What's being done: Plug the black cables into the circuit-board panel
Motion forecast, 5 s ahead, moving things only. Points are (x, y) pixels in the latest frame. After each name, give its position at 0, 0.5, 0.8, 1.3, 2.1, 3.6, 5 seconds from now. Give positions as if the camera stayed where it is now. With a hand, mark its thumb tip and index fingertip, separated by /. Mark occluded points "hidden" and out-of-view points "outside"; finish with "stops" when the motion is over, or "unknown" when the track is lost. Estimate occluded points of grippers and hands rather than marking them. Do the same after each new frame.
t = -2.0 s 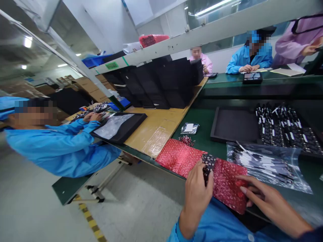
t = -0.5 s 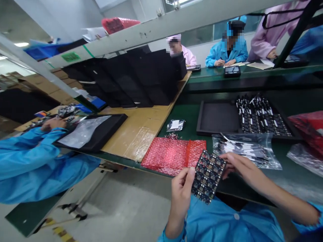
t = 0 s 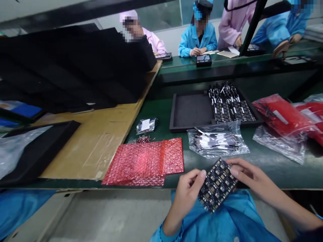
black circuit-board panel: (218, 185) (224, 169) (225, 167) (222, 160) (221, 165) stops
left hand: (205, 174)/(203, 186) (207, 173)/(204, 161) (219, 174)/(215, 155) (205, 160)/(205, 149) (198, 163)/(200, 157) unknown
right hand: (228, 169)/(223, 165) (233, 166)/(235, 163) (234, 162)/(235, 159) (233, 158)/(234, 157) (207, 146)/(208, 142) (207, 148)/(206, 144) (204, 137)/(205, 136)

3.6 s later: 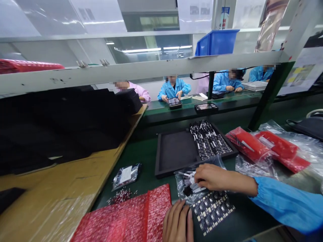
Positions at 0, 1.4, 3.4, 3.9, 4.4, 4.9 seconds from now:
bunch of black cables with white labels: hidden (197, 175) (230, 174) (223, 187) (218, 194) (219, 193)
right hand: (197, 189)/(196, 184) (192, 177)/(193, 175) (219, 171)/(222, 175) (216, 190)/(224, 195) (219, 205)/(224, 205) (219, 204)/(227, 204)

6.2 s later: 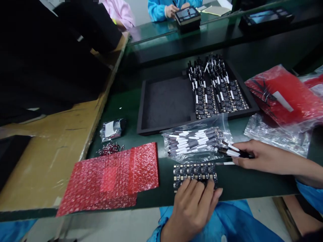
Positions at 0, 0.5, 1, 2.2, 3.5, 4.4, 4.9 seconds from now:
bunch of black cables with white labels: (235, 151) (234, 154) (234, 155) (253, 127) (224, 154) (217, 158) (217, 159)
left hand: (217, 192)/(214, 181) (223, 190)/(220, 170) (224, 188)/(218, 166) (222, 184)/(218, 165) (226, 195)/(219, 179) (218, 193)/(212, 185) (219, 190)/(212, 180)
right hand: (231, 165)/(233, 166) (229, 162)/(235, 168) (229, 163)/(235, 167) (243, 131)/(251, 140) (217, 162)/(232, 168) (212, 164)/(224, 169) (212, 163)/(224, 168)

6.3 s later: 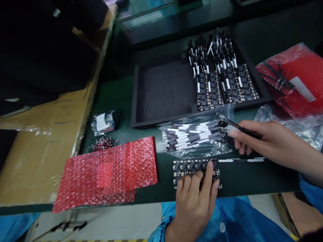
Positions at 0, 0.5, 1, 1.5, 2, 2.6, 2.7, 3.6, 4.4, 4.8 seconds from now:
bunch of black cables with white labels: (237, 130) (237, 132) (231, 133) (223, 145) (221, 150) (217, 156) (217, 156) (216, 157) (237, 129) (220, 150)
left hand: (217, 184)/(213, 165) (219, 183)/(213, 162) (219, 181)/(213, 161) (219, 183)/(212, 161) (212, 186)/(210, 168) (207, 186)/(205, 173) (207, 186)/(206, 173) (209, 182)/(204, 164) (209, 181)/(203, 162) (206, 185)/(202, 167)
right hand: (228, 137)/(238, 146) (232, 140)/(243, 152) (227, 147)/(239, 156) (219, 162)/(235, 163) (217, 164)/(232, 167) (214, 173)/(227, 171) (214, 174)/(226, 171) (212, 169)/(224, 172) (230, 140)/(237, 150) (213, 163)/(231, 167)

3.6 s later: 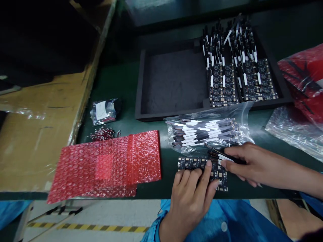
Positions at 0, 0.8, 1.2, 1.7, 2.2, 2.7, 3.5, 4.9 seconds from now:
bunch of black cables with white labels: (226, 157) (254, 130) (233, 151) (218, 156) (217, 156) (217, 156) (237, 132) (204, 156)
left hand: (216, 183)/(213, 164) (216, 182)/(212, 162) (213, 185)/(211, 167) (203, 183)/(203, 177) (207, 184)/(206, 166) (208, 181)/(203, 163) (206, 179)/(203, 161) (195, 181)/(193, 167)
right hand: (220, 170)/(233, 174) (247, 142)/(251, 152) (226, 165)/(246, 171) (211, 169)/(224, 169) (211, 171)/(224, 169) (212, 175)/(226, 170) (230, 143)/(241, 151) (196, 171)/(213, 170)

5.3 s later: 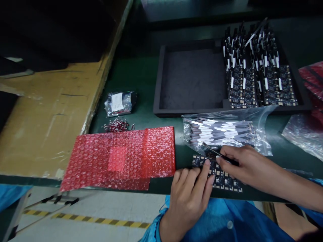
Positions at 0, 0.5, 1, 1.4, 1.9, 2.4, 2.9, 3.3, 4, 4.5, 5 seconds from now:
bunch of black cables with white labels: (221, 155) (221, 156) (235, 141) (253, 129) (246, 134) (239, 143) (218, 158) (214, 155) (214, 154) (215, 154) hidden
left hand: (212, 179)/(212, 161) (215, 178)/(213, 161) (215, 176)/(213, 159) (216, 182)/(217, 166) (218, 183)/(216, 170) (218, 185)/(218, 171) (205, 185)/(206, 174) (204, 182)/(206, 173) (207, 180)/(208, 169) (209, 179)/(203, 162) (207, 178)/(202, 162)
right hand: (213, 168)/(231, 169) (217, 174)/(230, 169) (230, 148)/(233, 152) (247, 135)/(253, 145) (239, 140)/(250, 150) (230, 155)/(243, 160) (212, 169)/(228, 172) (208, 164)/(221, 169) (210, 178)/(223, 169) (209, 171)/(222, 169) unknown

